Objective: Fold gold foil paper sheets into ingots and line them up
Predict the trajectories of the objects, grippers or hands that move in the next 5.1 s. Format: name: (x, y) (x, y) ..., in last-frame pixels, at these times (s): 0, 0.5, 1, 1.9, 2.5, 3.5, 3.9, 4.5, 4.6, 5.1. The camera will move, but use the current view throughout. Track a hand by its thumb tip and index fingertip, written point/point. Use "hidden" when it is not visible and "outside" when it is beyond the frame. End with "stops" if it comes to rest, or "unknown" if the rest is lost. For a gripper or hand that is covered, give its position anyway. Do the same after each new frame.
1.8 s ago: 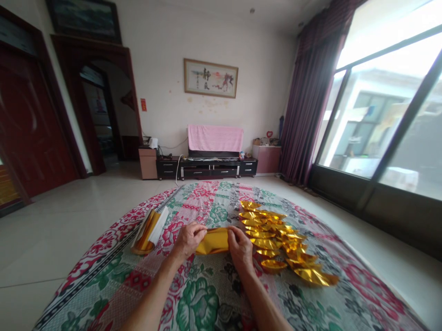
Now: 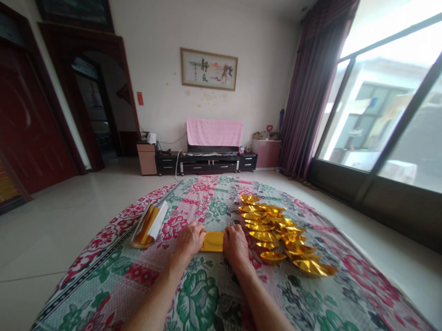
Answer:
left hand: (203, 232)/(205, 231) (202, 232)/(202, 233) (203, 232)/(202, 234) (206, 240)/(202, 237) (210, 246)/(203, 240) (203, 248)/(203, 238) (202, 248)/(203, 236) (195, 249)/(200, 238) (194, 248)/(200, 238) (189, 248)/(199, 239)
right hand: (229, 233)/(224, 231) (228, 232)/(224, 236) (226, 234)/(224, 238) (217, 245)/(224, 238) (217, 247)/(223, 238) (228, 248)/(224, 237) stops

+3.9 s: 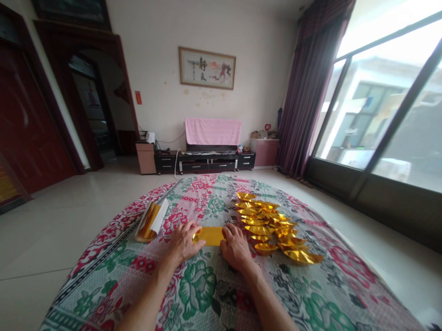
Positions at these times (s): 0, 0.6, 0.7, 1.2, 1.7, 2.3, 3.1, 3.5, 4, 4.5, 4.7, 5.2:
left hand: (202, 242)/(202, 231) (194, 242)/(199, 232) (194, 242)/(199, 233) (189, 241)/(198, 234) (208, 237)/(199, 233) (209, 240)/(199, 233) (196, 242)/(198, 231) (196, 243)/(198, 231) (194, 242)/(198, 232) (194, 242)/(202, 233) (194, 241)/(202, 230) (193, 238)/(201, 225)
right hand: (225, 241)/(222, 232) (225, 241)/(222, 231) (226, 241)/(222, 231) (226, 241)/(222, 231) (225, 240)/(223, 231) (217, 241)/(222, 232) (225, 243)/(222, 229) (228, 243)/(222, 230) (224, 237)/(224, 223) (220, 239)/(217, 222) (217, 235)/(215, 224) (218, 234)/(215, 230)

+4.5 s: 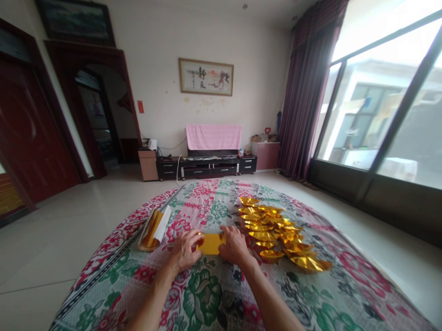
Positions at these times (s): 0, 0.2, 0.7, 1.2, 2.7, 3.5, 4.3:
left hand: (197, 250)/(205, 241) (197, 250)/(205, 238) (197, 246)/(204, 232) (197, 248)/(204, 237) (197, 250)/(206, 240) (198, 250)/(207, 243) (202, 249)/(212, 246)
right hand: (224, 246)/(220, 229) (220, 242)/(219, 231) (222, 241)/(219, 237) (221, 238)/(218, 232) (216, 242)/(217, 240) stops

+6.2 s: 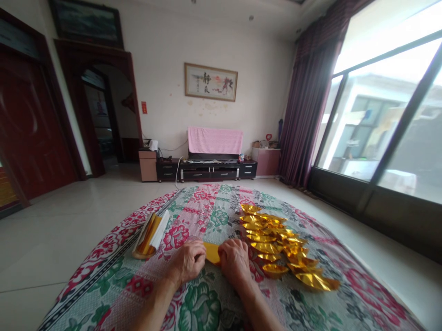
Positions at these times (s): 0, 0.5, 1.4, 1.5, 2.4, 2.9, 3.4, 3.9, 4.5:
left hand: (203, 254)/(208, 261) (204, 252)/(209, 257) (202, 245)/(208, 240) (201, 243)/(207, 238) (205, 244)/(207, 247) stops

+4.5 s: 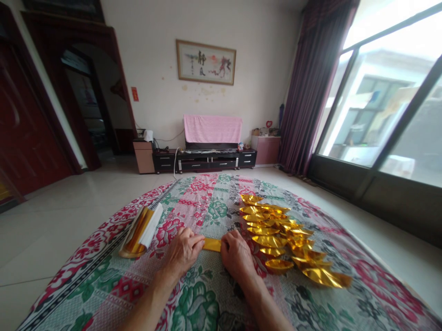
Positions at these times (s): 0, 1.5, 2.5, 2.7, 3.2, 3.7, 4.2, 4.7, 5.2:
left hand: (203, 240)/(203, 242) (203, 240)/(204, 241) (203, 240)/(205, 240) (203, 240)/(204, 239) (203, 240)/(204, 240) (203, 241)/(204, 240) (202, 241)/(203, 240) (201, 240)/(200, 227) (200, 241)/(201, 227)

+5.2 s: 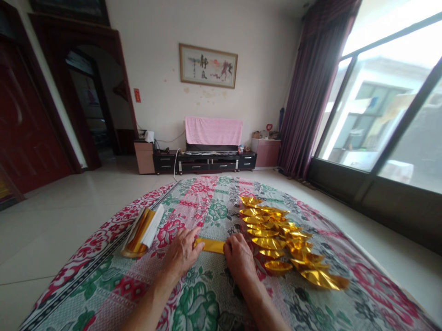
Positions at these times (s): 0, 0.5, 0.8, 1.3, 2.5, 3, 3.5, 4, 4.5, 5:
gold foil paper sheet: (213, 246) (213, 246) (213, 247) (213, 247) (213, 246) (212, 247) (211, 247) (214, 236) (214, 230) (210, 233)
left hand: (201, 242)/(201, 228) (201, 242)/(200, 242) (201, 243)/(200, 239) (200, 244)/(200, 236) (198, 245)/(201, 233) (197, 246)/(201, 233) (195, 245)/(201, 230) (198, 239)/(195, 220) (204, 229)/(203, 233) (202, 229)/(202, 227)
right hand: (229, 242)/(226, 248) (229, 242)/(226, 248) (229, 242)/(226, 249) (229, 243)/(227, 249) (229, 242)/(227, 248) (230, 244)/(226, 248) (229, 241)/(226, 246) (232, 236)/(229, 241) (231, 235)/(229, 240) (225, 237)/(223, 242)

